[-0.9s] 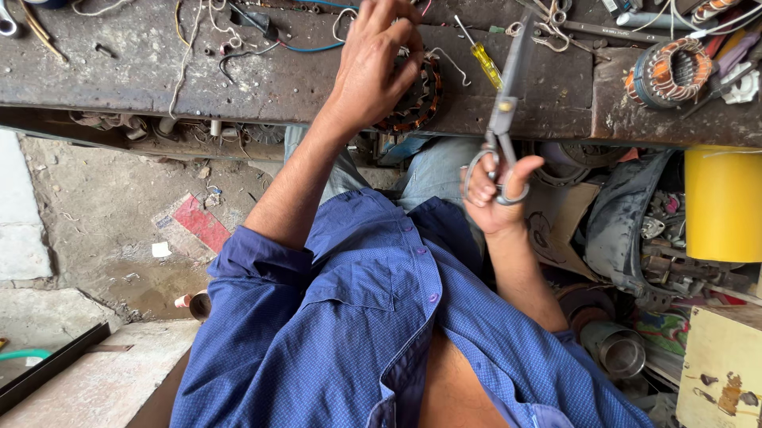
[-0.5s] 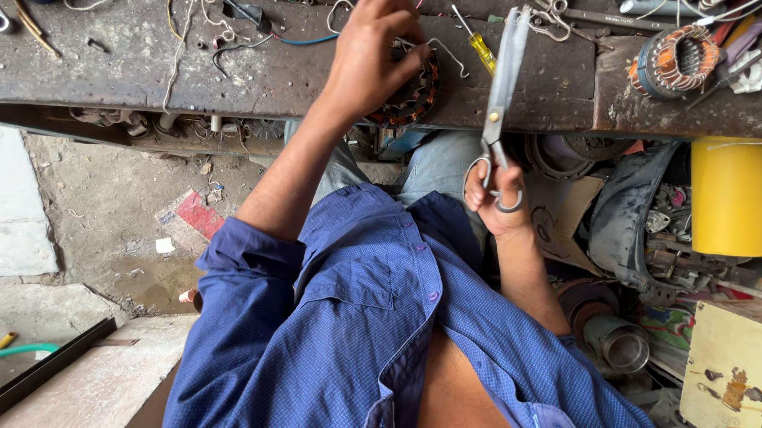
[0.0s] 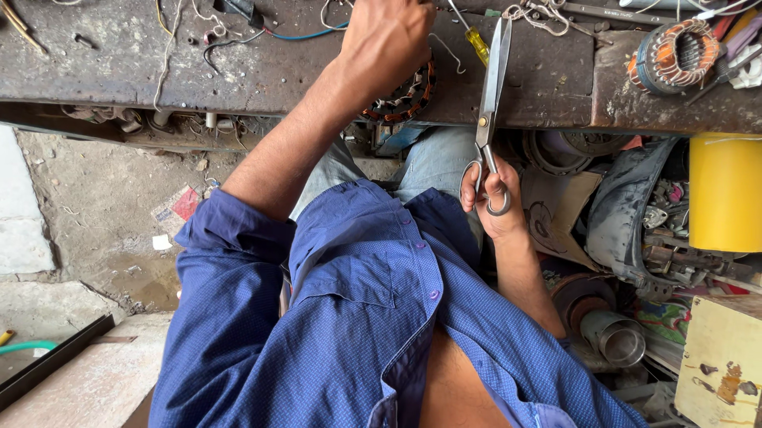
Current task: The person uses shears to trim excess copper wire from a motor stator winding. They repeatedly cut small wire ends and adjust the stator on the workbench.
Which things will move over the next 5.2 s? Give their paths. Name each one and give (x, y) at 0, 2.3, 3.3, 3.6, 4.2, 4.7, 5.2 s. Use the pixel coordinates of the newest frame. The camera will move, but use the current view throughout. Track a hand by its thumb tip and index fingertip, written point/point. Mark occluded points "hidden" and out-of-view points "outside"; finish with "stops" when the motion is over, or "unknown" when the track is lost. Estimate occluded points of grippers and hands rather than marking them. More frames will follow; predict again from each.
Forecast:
large steel shears: (483, 124) (507, 128) (486, 134) (482, 149) (466, 148) (455, 151) (490, 103)
long piece of white string: (443, 45) hidden (66, 20) stops
left hand: (410, 35)/(410, 28) outside (434, 43)/(432, 28) (422, 43)/(422, 31) (412, 38)/(409, 26) (413, 25)/(409, 15) (378, 47)/(368, 26)
right hand: (499, 180)/(476, 179) (508, 197)/(490, 183) (476, 196)/(503, 179) (475, 210)/(494, 191) (493, 215)/(467, 196) (466, 220)/(460, 198) (484, 168)/(500, 156)

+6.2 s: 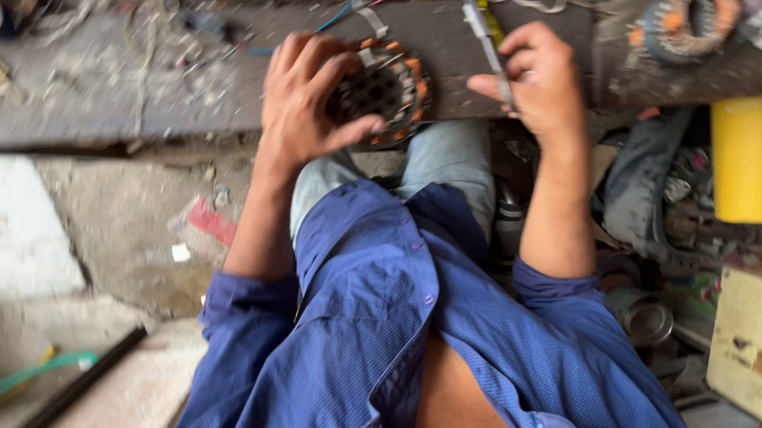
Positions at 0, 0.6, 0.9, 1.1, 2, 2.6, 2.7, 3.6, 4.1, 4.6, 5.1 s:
large steel shears: (486, 42) outside outside outside (470, 40) (479, 44) stops
flat round copper-wound stator: (376, 92) (392, 95) (390, 96) (389, 95) (396, 98) stops
short looped piece of white string: (370, 65) (370, 65) (370, 65) (370, 65) (370, 65) (370, 65) (370, 65) (500, 39) (555, 27) (551, 30) hidden
left hand: (385, 126)/(352, 64) (411, 141)/(383, 66) (401, 102)/(381, 58) (403, 102)/(387, 57) (335, 39)/(325, 42) (326, 59)/(311, 60) (326, 57)/(314, 59) (338, 58)/(322, 61) (347, 68)/(331, 63) (361, 78)/(355, 65) (369, 76)/(359, 72)
right hand: (473, 86)/(505, 55) (485, 89)/(516, 57) (480, 94)/(508, 63) (480, 93)/(504, 64) (477, 90)/(498, 67) (415, 90)/(423, 56) (396, 75)/(400, 30) outside/(561, 9) (539, 4)/(530, 16) outside/(528, 12) (496, 38)/(513, 46)

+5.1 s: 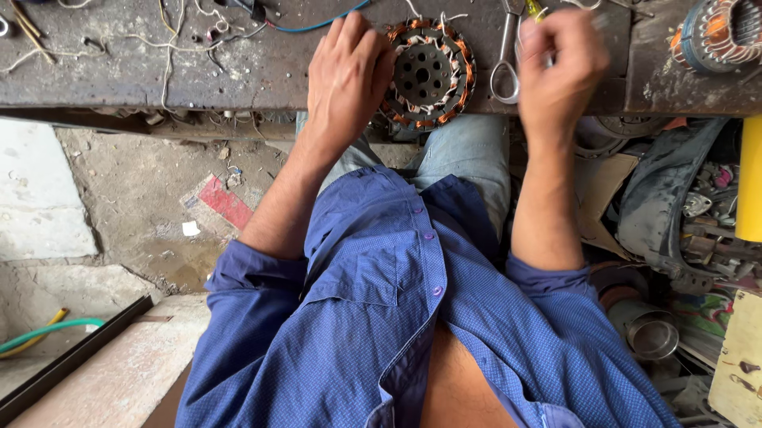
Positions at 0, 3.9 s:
large steel shears: (512, 14) (466, 126)
left hand: (394, 54)/(384, 49) (431, 16)/(427, 5)
right hand: (528, 22)/(545, 32) (547, 173)/(483, 191)

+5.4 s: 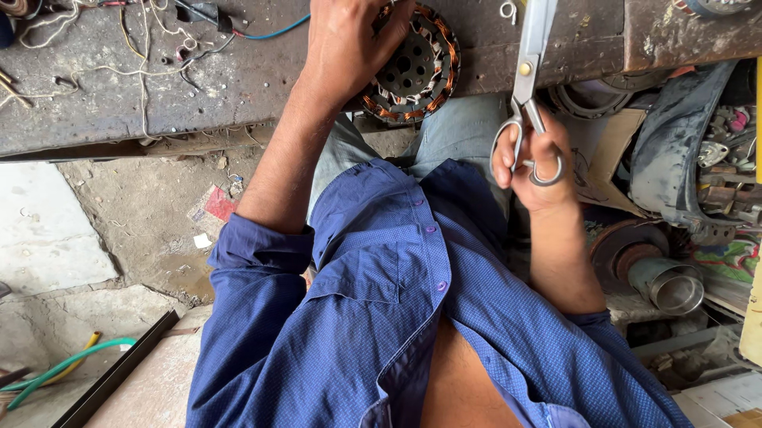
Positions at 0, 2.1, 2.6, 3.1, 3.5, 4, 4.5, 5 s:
large steel shears: (525, 70) (496, 78) (496, 78) (496, 78) (496, 78) (520, 94) (451, 184) (424, 194)
right hand: (551, 142)/(515, 137) (446, 15)/(446, 7) (446, 19)/(453, 11) (517, 30)/(533, 11) (518, 124)/(540, 94) (520, 136)/(551, 133) (551, 233)/(502, 220) (569, 219)/(505, 241)

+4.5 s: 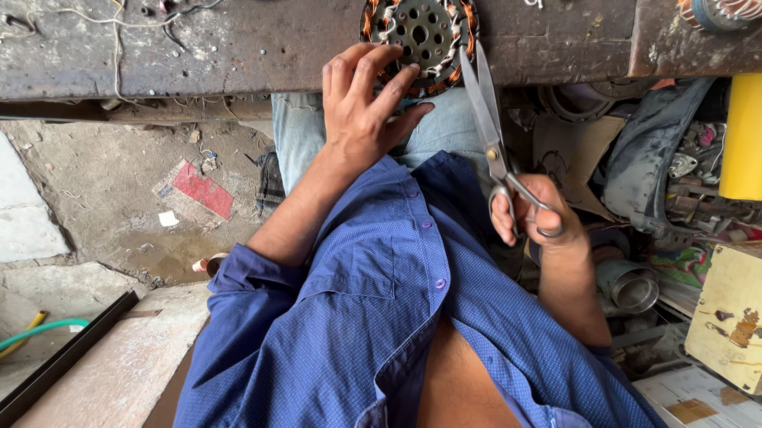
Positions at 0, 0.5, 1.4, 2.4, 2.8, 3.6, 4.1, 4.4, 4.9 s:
large steel shears: (492, 153) (460, 163) (431, 155) (433, 149) (435, 144) (449, 129) (437, 138) (442, 131) (429, 112)
flat round copper-wound stator: (419, 36) (417, 32) (407, 34) (404, 35) (407, 31) (403, 27) stops
left hand: (430, 102)/(414, 62) (418, 109)/outside (402, 110)/outside (409, 105)/outside (411, 106)/outside (409, 77)/(397, 28) (412, 47)/(412, 36) stops
right hand: (555, 221)/(502, 207) (576, 207)/(504, 228) (565, 206)/(515, 221) (481, 229)/(467, 208) (461, 220)/(453, 192) (494, 209)/(470, 190) (497, 210)/(467, 196) (521, 196)/(478, 197) (484, 190)/(451, 186)

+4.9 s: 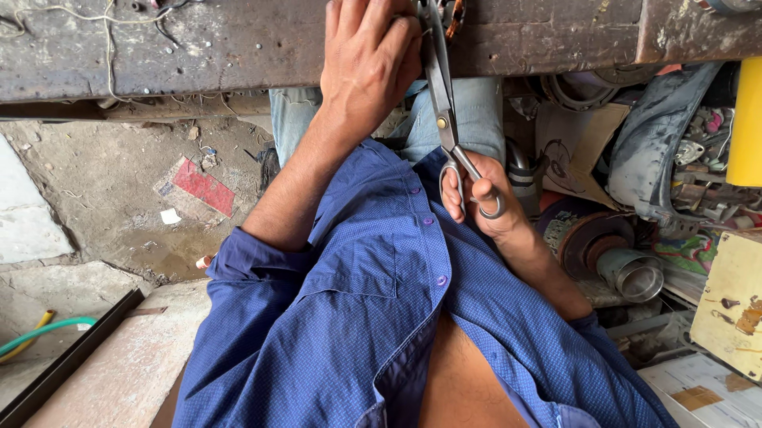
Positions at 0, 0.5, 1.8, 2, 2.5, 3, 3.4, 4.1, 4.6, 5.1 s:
large steel shears: (442, 122) (438, 116) outside outside outside outside outside outside outside outside
flat round copper-wound stator: (406, 17) (405, 14) outside (401, 2) (397, 4) (397, 1) (399, 10) (419, 36) (433, 47) (437, 54)
left hand: (413, 42)/(415, 29) (409, 40)/(411, 27) (433, 61)/(424, 30) (432, 60)/(422, 29) (438, 63)/(417, 22) (442, 50)/outside (434, 64)/outside (436, 103)/(429, 1) (446, 114)/(446, 26) (446, 117)/(451, 39)
right hand: (492, 191)/(456, 185) (467, 180)/(455, 177) (505, 65)/(552, 26) (509, 61)/(553, 22) (510, 53)/(556, 16) (500, 56)/(554, 19) (498, 58)/(551, 16) (497, 57)/(555, 9) (492, 45)/outside (497, 29)/outside

